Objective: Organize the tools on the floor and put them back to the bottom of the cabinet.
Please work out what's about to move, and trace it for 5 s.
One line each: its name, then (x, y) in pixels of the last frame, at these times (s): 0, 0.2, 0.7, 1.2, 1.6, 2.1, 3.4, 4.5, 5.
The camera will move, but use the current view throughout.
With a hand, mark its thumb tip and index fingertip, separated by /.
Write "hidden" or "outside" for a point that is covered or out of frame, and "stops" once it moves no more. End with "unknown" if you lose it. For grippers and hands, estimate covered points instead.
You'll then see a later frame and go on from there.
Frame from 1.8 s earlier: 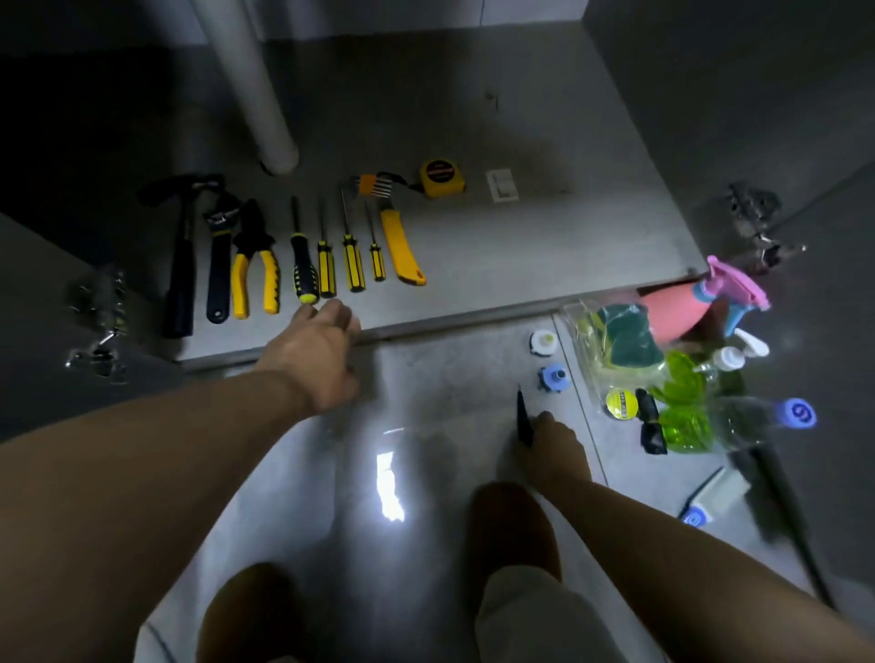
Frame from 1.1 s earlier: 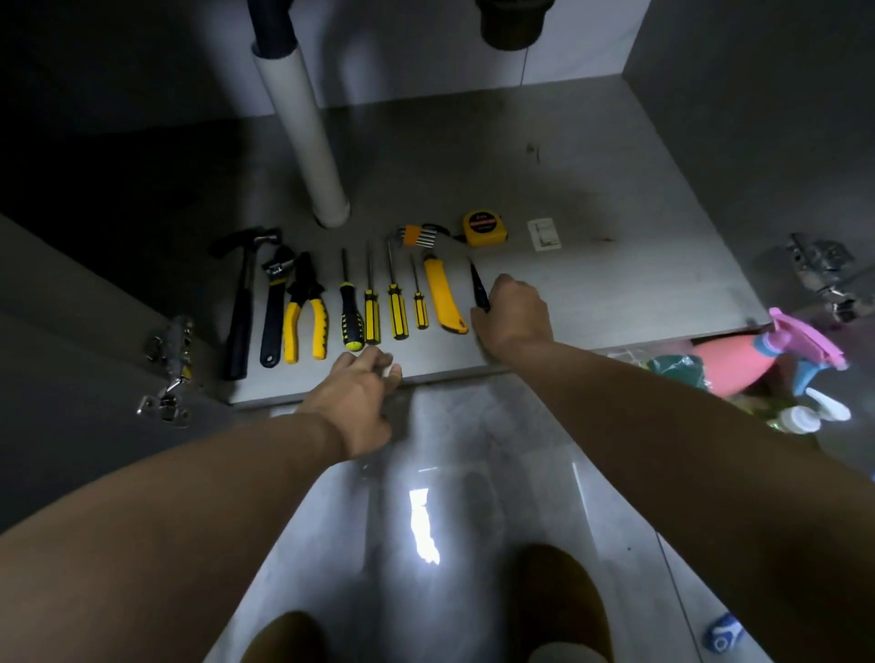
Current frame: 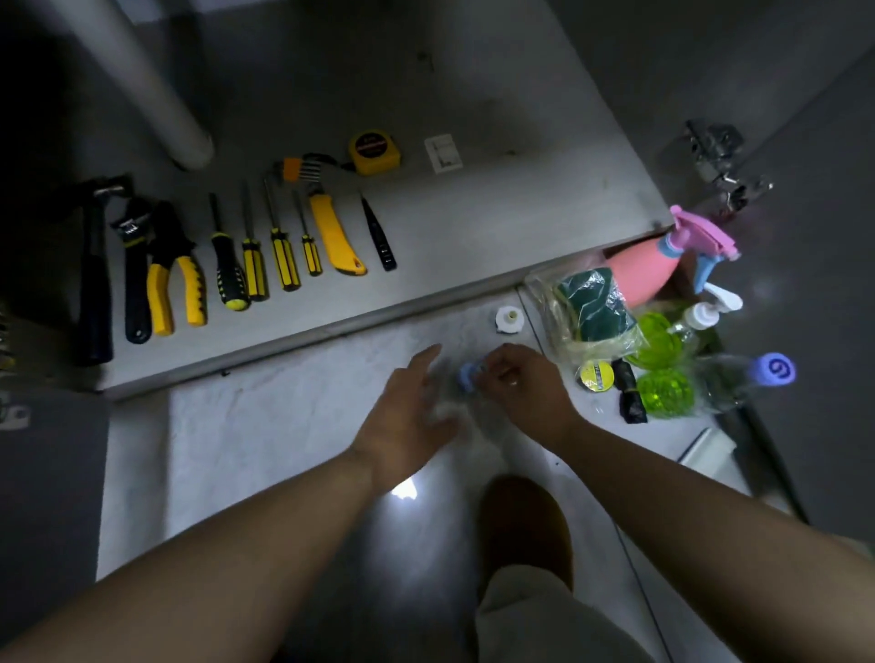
small blue plastic cap: (469, 376) (444, 392) (387, 360) (379, 296) (372, 280) (374, 271) hidden (420, 233) (420, 233)
small white plastic cap: (510, 319) (510, 319) (495, 333) (421, 212) (398, 188) stops
blue and white brush: (704, 455) (704, 455) (704, 455) (704, 455) (704, 455) (704, 455) (704, 455) (659, 506) (585, 291)
left hand: (453, 418)/(439, 345) (464, 409)/(460, 393) (407, 377)/(403, 359) (392, 308)/(383, 291) (384, 299)/(369, 265) (378, 287)/(367, 258) (680, 439)/(641, 380) (562, 373)/(570, 376) (482, 261)/(489, 253)
right hand: (475, 374)/(487, 375) (457, 381)/(459, 389) (512, 333)/(499, 329) (433, 216)/(425, 207) (396, 179)/(398, 162) (365, 278)/(363, 261) (804, 430)/(793, 422) (642, 528)/(652, 541) (586, 333)/(612, 334)

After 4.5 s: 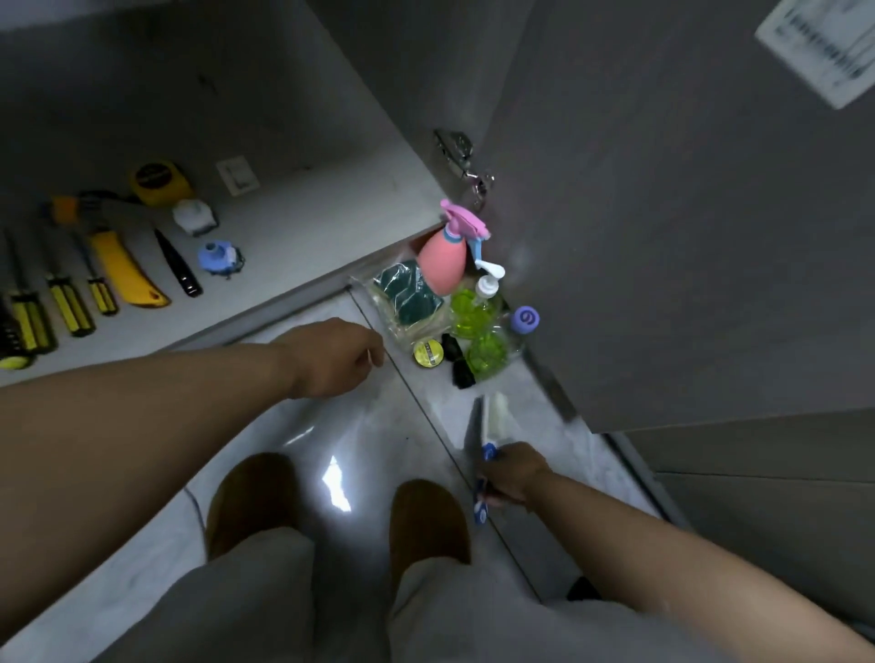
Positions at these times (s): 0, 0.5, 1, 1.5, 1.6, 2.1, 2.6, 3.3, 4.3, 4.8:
blue and white brush: (489, 448) (364, 283) (257, 217) (264, 226) stops
black bundled strap: (458, 361) (458, 361) (458, 361) (458, 361) (458, 361) (439, 378) (395, 400) (358, 355) (269, 232) (238, 219)
yellow-labelled tape roll: (428, 353) (428, 353) (428, 353) (428, 353) (428, 353) (428, 353) (428, 353) (421, 355) (317, 215) (274, 182)
left hand: (368, 357)/(382, 358) (265, 273)/(275, 265) (201, 256)/(208, 249) (358, 313)/(369, 312) (376, 345)/(387, 347) (360, 381)/(370, 381) (393, 389)/(390, 403) (345, 362)/(360, 363) (245, 244)/(274, 244) (221, 234)/(226, 228)
right hand: (477, 470)/(487, 478) (374, 319)/(389, 316) (259, 246)/(280, 230) (415, 336)/(417, 342) (441, 373)/(446, 376) (438, 382)/(448, 356) (407, 411)/(389, 397) (401, 367)/(431, 348) (307, 231)/(309, 198) (290, 203)/(287, 182)

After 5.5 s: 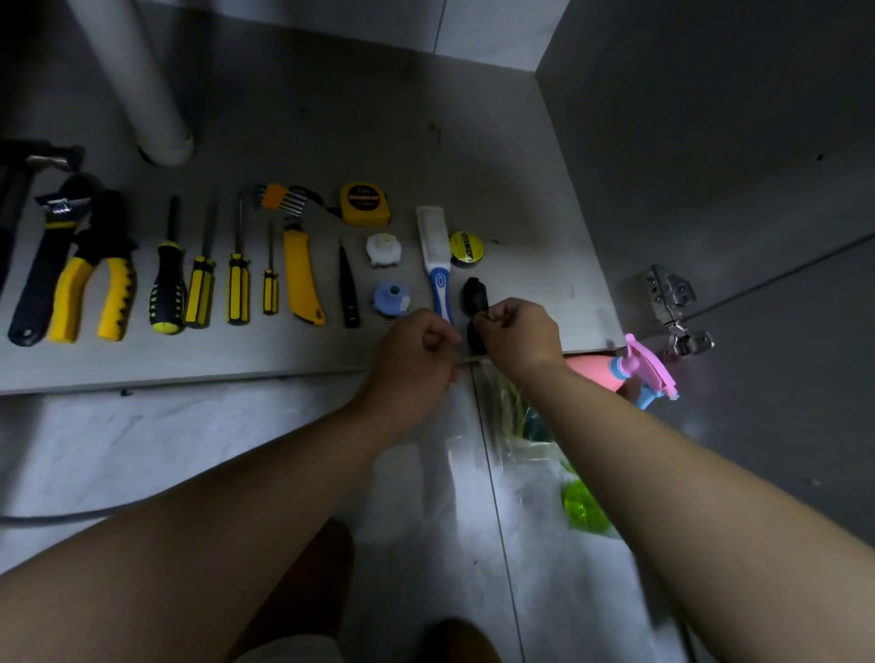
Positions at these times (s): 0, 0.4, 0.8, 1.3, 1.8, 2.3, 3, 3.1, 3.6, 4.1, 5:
bagged green and yellow sponges: (526, 421) (526, 421) (533, 397) (482, 427) (621, 431) hidden hidden hidden hidden outside (608, 191)
left hand: (446, 339)/(457, 340) (470, 387)/(485, 393) (452, 432)/(464, 432) (448, 442)/(446, 425) (629, 454)/(595, 444) unknown
right hand: (478, 315)/(481, 324) (541, 336)/(535, 339) (533, 414)/(557, 408) (468, 434)/(507, 430) (621, 447)/(577, 432) unknown

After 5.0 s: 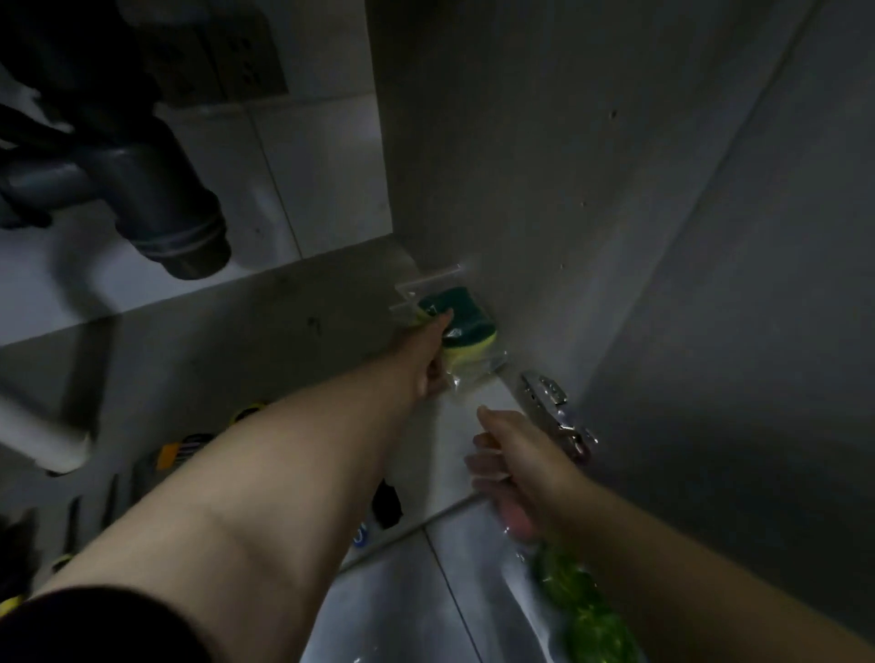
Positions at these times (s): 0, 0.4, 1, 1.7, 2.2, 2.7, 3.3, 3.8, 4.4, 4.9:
bagged green and yellow sponges: (455, 325) (456, 335) (452, 343) (432, 348) stops
clear bottle with blue cap: (600, 636) (600, 636) (600, 636) outside (482, 572) (438, 570) (217, 447) (219, 450) (306, 512) (405, 439)
green soap pump bottle: (562, 574) (562, 574) (562, 574) (562, 574) (562, 574) (573, 605) (400, 441) (378, 376) (355, 396) (355, 396)
left hand: (454, 311)/(455, 326) (441, 328)/(436, 322) (442, 366)/(430, 344) outside/(571, 597) (521, 650)/(494, 551) (479, 612)/(446, 541) (273, 417)/(245, 410) (301, 435)/(263, 414) (429, 515)/(392, 431) (364, 479)/(373, 456)
right hand: (474, 410)/(474, 424) (480, 422)/(481, 406) (576, 531)/(579, 544) outside (603, 588)/(619, 572) (600, 615)/(592, 576) (418, 385)/(415, 384) (387, 351)/(388, 314) (374, 492)/(407, 446) (456, 399)/(502, 375)

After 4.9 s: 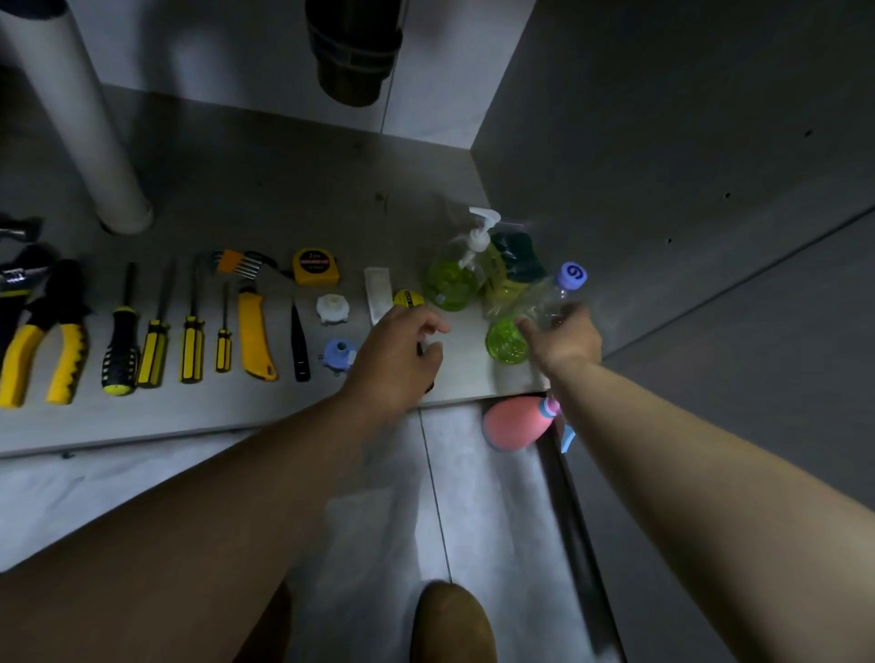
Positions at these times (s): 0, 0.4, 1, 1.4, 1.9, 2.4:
clear bottle with blue cap: (535, 314) (543, 330) stops
pink spray bottle: (524, 420) (524, 420) (508, 433) (499, 346) (483, 326) (483, 331)
left hand: (433, 343)/(447, 329) (434, 348)/(449, 334) (449, 367)/(469, 361) (429, 351)/(443, 337) (400, 336)/(417, 324) (417, 342)/(433, 332)
right hand: (519, 313)/(558, 310) (548, 355)/(574, 340) (545, 391)/(567, 399) (558, 305)/(561, 305) (531, 282)/(533, 271) (529, 296)/(535, 268)

